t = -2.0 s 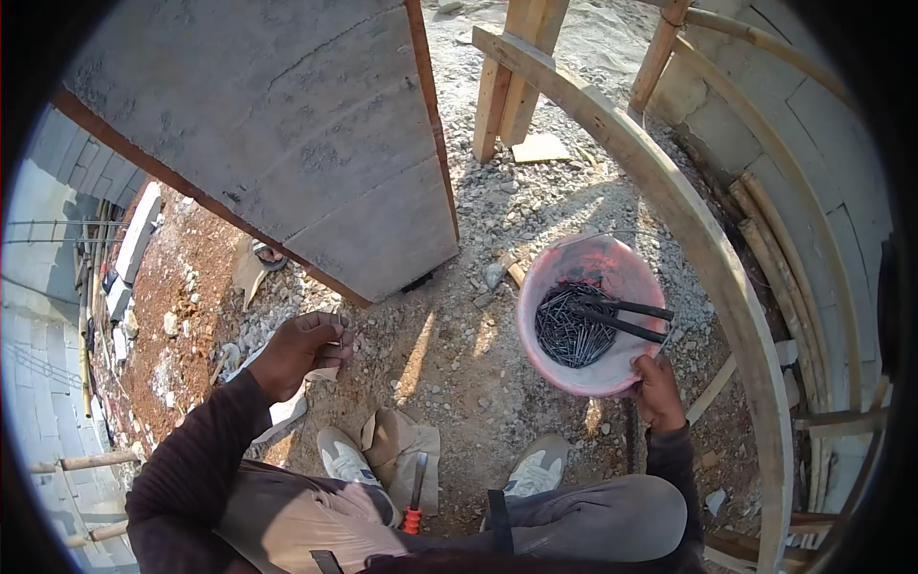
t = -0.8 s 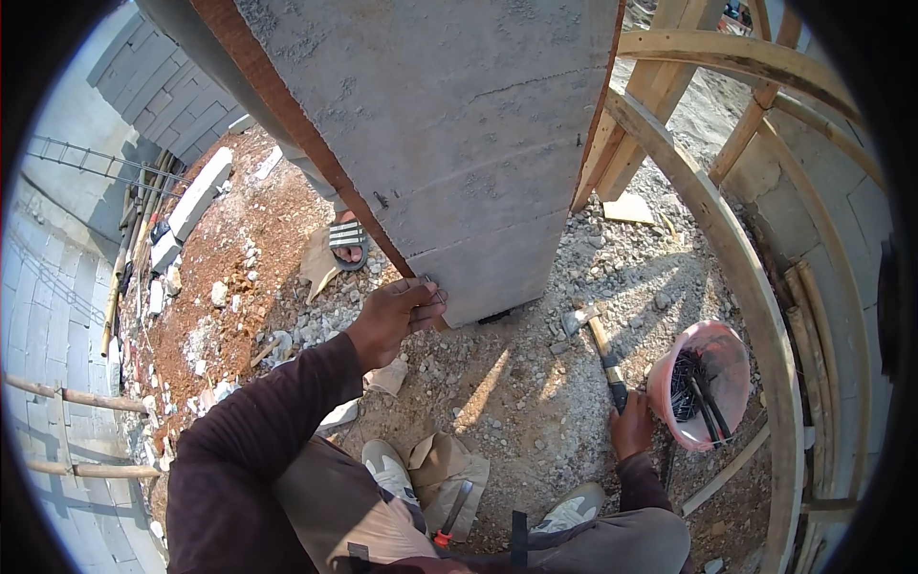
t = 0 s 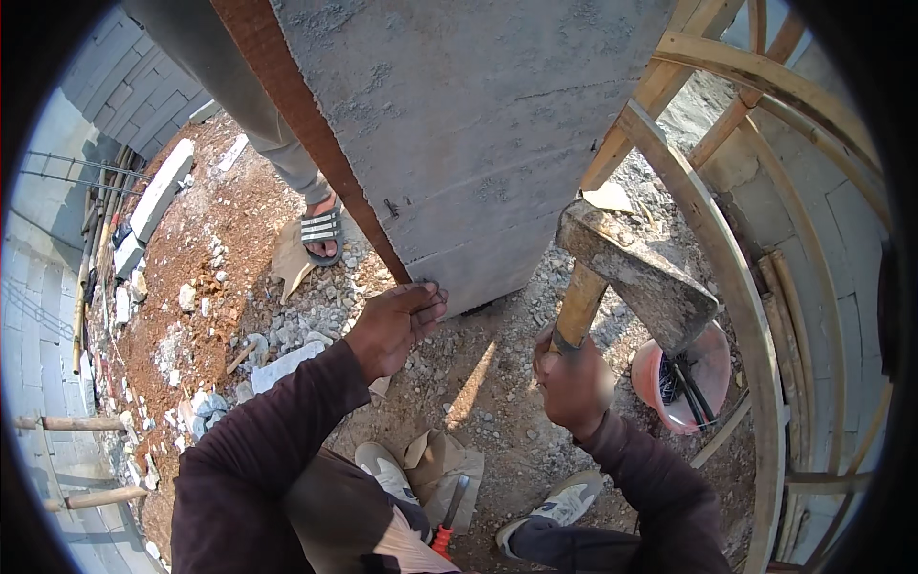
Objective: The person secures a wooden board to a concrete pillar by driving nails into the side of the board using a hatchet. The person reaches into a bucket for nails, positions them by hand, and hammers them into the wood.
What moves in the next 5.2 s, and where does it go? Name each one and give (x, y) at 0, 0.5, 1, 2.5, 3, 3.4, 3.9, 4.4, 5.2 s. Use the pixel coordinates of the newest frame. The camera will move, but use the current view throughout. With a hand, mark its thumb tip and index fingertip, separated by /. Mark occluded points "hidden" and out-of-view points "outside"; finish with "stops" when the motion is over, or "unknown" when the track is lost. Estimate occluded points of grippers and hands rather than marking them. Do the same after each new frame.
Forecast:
wooden-handled hatchet: (585, 291) (459, 355) (470, 354) (443, 355) (467, 438) (473, 464) (404, 314) (473, 443) (440, 349)
steel nail: (436, 294) (430, 291) (427, 291) (425, 279) stops
left hand: (427, 283)/(436, 288) (419, 280)/(428, 284) (417, 278)/(428, 286) (426, 247)/(387, 181) (426, 247)/(389, 178) (425, 247)/(388, 179) (426, 250)/(386, 177) (427, 250)/(383, 180) (423, 250)/(381, 184)
right hand: (548, 360)/(544, 344) (444, 376)/(452, 370) (450, 377)/(457, 363) (421, 396)/(411, 394) (413, 414)/(403, 393) (419, 426)/(406, 399) (384, 366)/(371, 365) (417, 398)/(397, 380) (405, 380)/(399, 378)

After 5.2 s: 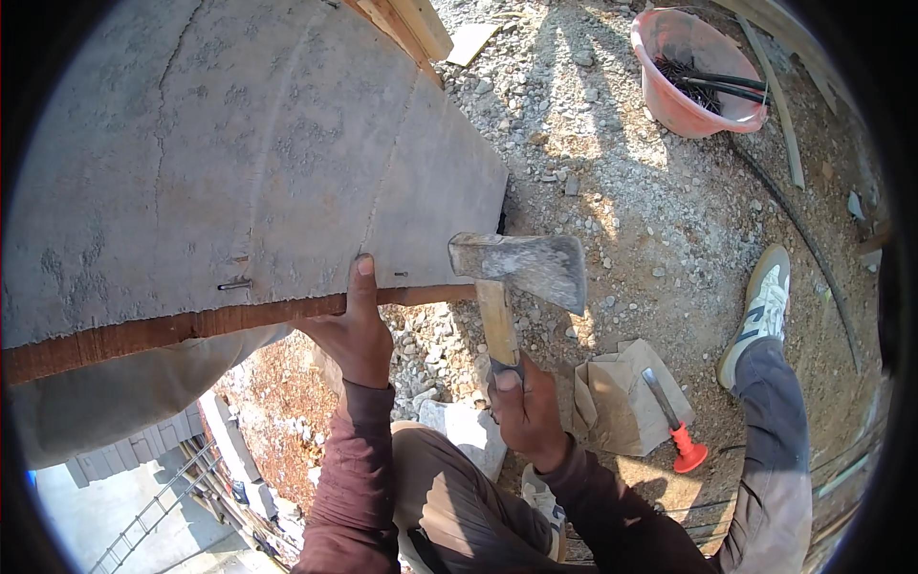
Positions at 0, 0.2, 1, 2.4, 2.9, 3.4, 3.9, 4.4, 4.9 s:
wooden-handled hatchet: (495, 306) (568, 349) (493, 306) (758, 302) (771, 301) (802, 241) (614, 113) (537, 165) (566, 122)
steel nail: hidden hidden hidden hidden hidden (519, 176) (477, 124) (466, 108) (460, 112)
left hand: (359, 260)/(274, 263) (353, 268)/(272, 273) (351, 265)/(270, 273) (670, 90)/(663, 91) (710, 83)/(706, 82) (513, 176)/(519, 172) (466, 118)/(470, 116) (453, 106)/(460, 102) (447, 111)/(456, 106)
right hand: (494, 370)/(495, 368) (519, 371)/(522, 353) (478, 362)/(461, 369) (775, 351)/(784, 343) (777, 352)/(784, 347) (812, 310)/(809, 311) (638, 217)/(630, 219) (556, 230)/(558, 223) (558, 181)/(552, 183)

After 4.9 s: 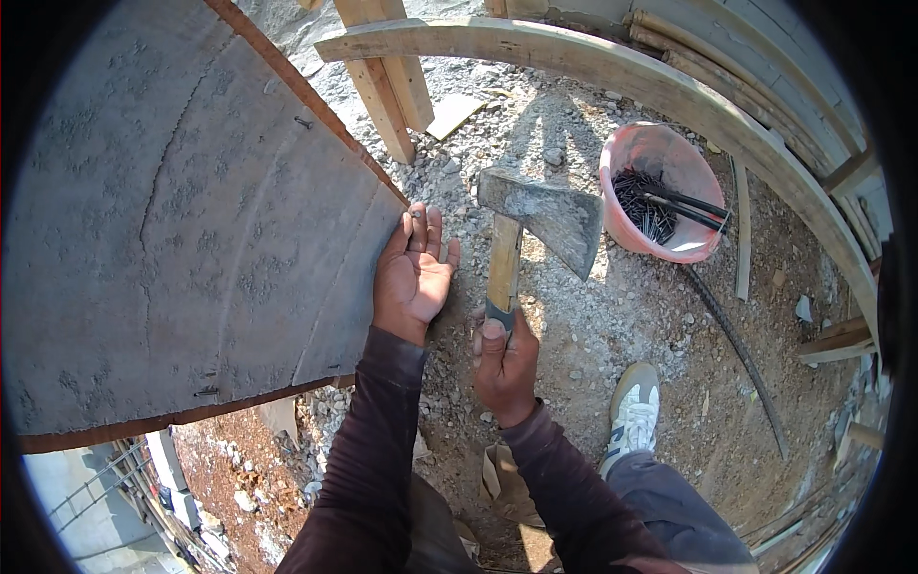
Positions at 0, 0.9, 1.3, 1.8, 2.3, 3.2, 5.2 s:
wooden-handled hatchet: (506, 251) (542, 294) (527, 301) (442, 283) (459, 256) (417, 241) (460, 248)
left hand: (403, 212)/(414, 207) (433, 191)/(434, 193) (408, 198)/(340, 157) (401, 199)/(332, 162) (400, 200)/(339, 155) (398, 195)/(341, 152) (356, 180)/(305, 134)
right hand: (483, 313)/(481, 304) (537, 352)/(528, 350) (519, 366)/(518, 357) (447, 343)/(447, 337) (438, 322)/(443, 320) (407, 316)/(417, 328) (434, 320)/(436, 321)

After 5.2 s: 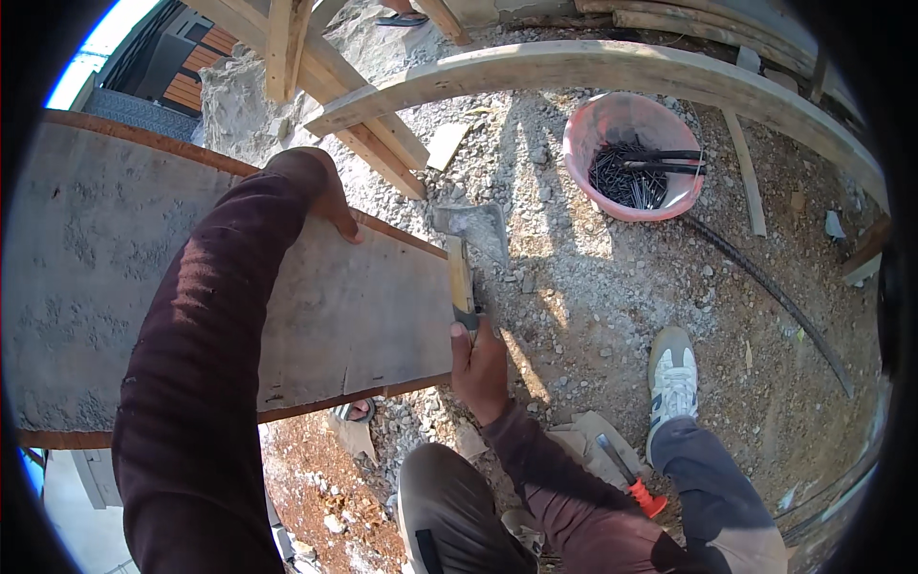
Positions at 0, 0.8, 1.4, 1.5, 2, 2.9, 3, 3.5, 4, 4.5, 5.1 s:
wooden-handled hatchet: (458, 264) (518, 275) (425, 282) (432, 275) (723, 344) (727, 373) (726, 374) (731, 366) (739, 367) (583, 303) (493, 379)
steel nail: hidden hidden hidden hidden hidden hidden hidden (580, 209) (508, 392) (462, 374) (455, 362)
left hand: (357, 235)/(314, 209) (361, 236)/(319, 213) (361, 235)/(318, 207) (361, 232)/(318, 204) (426, 207)/(386, 184) (615, 190)/(616, 194) (621, 194)/(619, 196) (565, 203)/(568, 198) (504, 381)/(511, 377) (459, 367)/(467, 362) (449, 357)/(460, 348)
right hand: (447, 327)/(455, 328) (478, 313)/(464, 328) (460, 309)/(448, 338) (443, 316)/(449, 349) (745, 385)/(758, 381) (707, 411)/(707, 424) (708, 410)/(710, 423) (710, 402)/(711, 416) (725, 400)/(723, 417) (608, 391)/(614, 384) (485, 418)/(485, 423)

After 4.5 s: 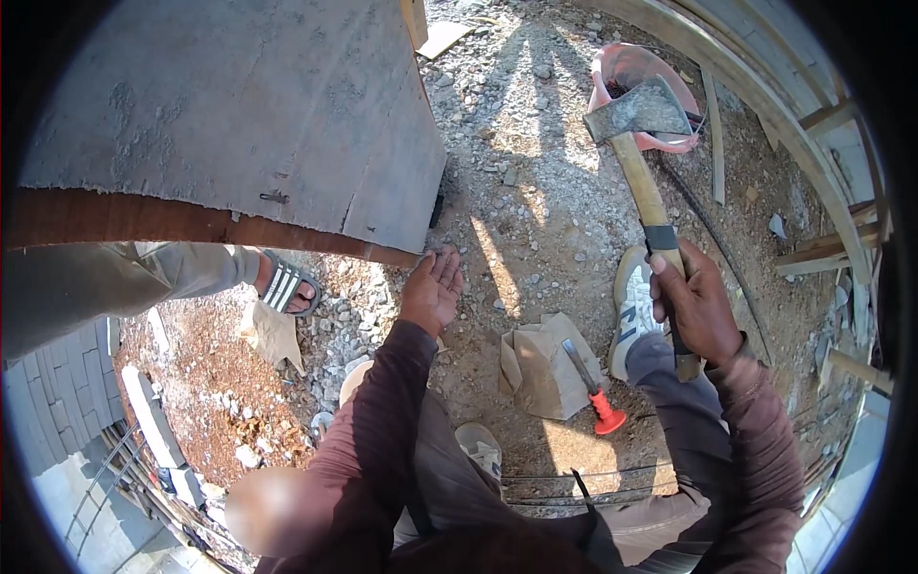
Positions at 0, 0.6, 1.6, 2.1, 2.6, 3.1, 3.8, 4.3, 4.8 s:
wooden-handled hatchet: (638, 177) (472, 264) (440, 272) (457, 267) (552, 279) (430, 276) (438, 269) (439, 280) (666, 251)
steel nail: (435, 255) (425, 243) (417, 243) (417, 243) (417, 243) hidden hidden hidden hidden
left hand: (429, 249)/(436, 246) (417, 237)/(426, 232) (383, 228)/(292, 228) (378, 221)/(292, 228) (374, 227)/(308, 216) (368, 234)/(349, 203) (365, 232)/(333, 208) (377, 222)/(293, 236) (423, 257)/(375, 260)
right hand: (657, 258)/(650, 259) (461, 307)/(456, 315) (440, 314)/(441, 316) (460, 308)/(460, 316) (500, 316)/(491, 314) (434, 315)/(439, 315) (418, 320)/(423, 329) (445, 312)/(446, 336) (697, 287)/(707, 276)

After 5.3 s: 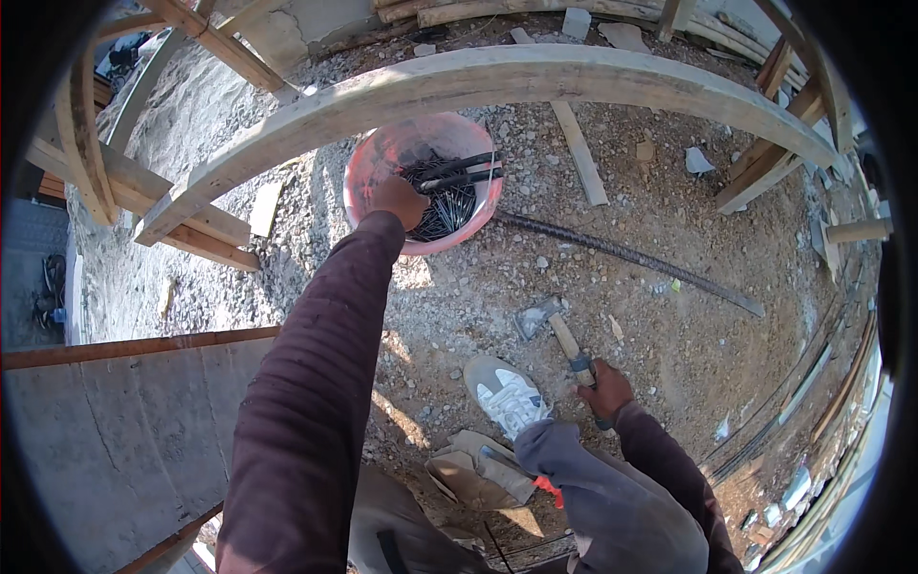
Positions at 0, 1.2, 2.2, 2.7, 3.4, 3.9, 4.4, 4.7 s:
wooden-handled hatchet: (565, 337) (558, 340) (558, 340) (558, 340) (558, 340) (562, 333) (340, 327) (330, 343)
steel nail: hidden (423, 401) (415, 387) (411, 381) (320, 337) (317, 330) stops
left hand: (435, 197)/(421, 195) (404, 393)/(425, 400) (402, 428)/(409, 427) (394, 379)/(411, 367) (314, 333)/(318, 329) (305, 328)/(311, 322) stops
right hand: (578, 386)/(595, 369) (431, 396)/(439, 403) (408, 195)/(412, 197) (388, 237)/(393, 233) (595, 387)/(613, 358) (604, 384)/(616, 370) (374, 376)/(389, 374) (355, 384)/(368, 382)

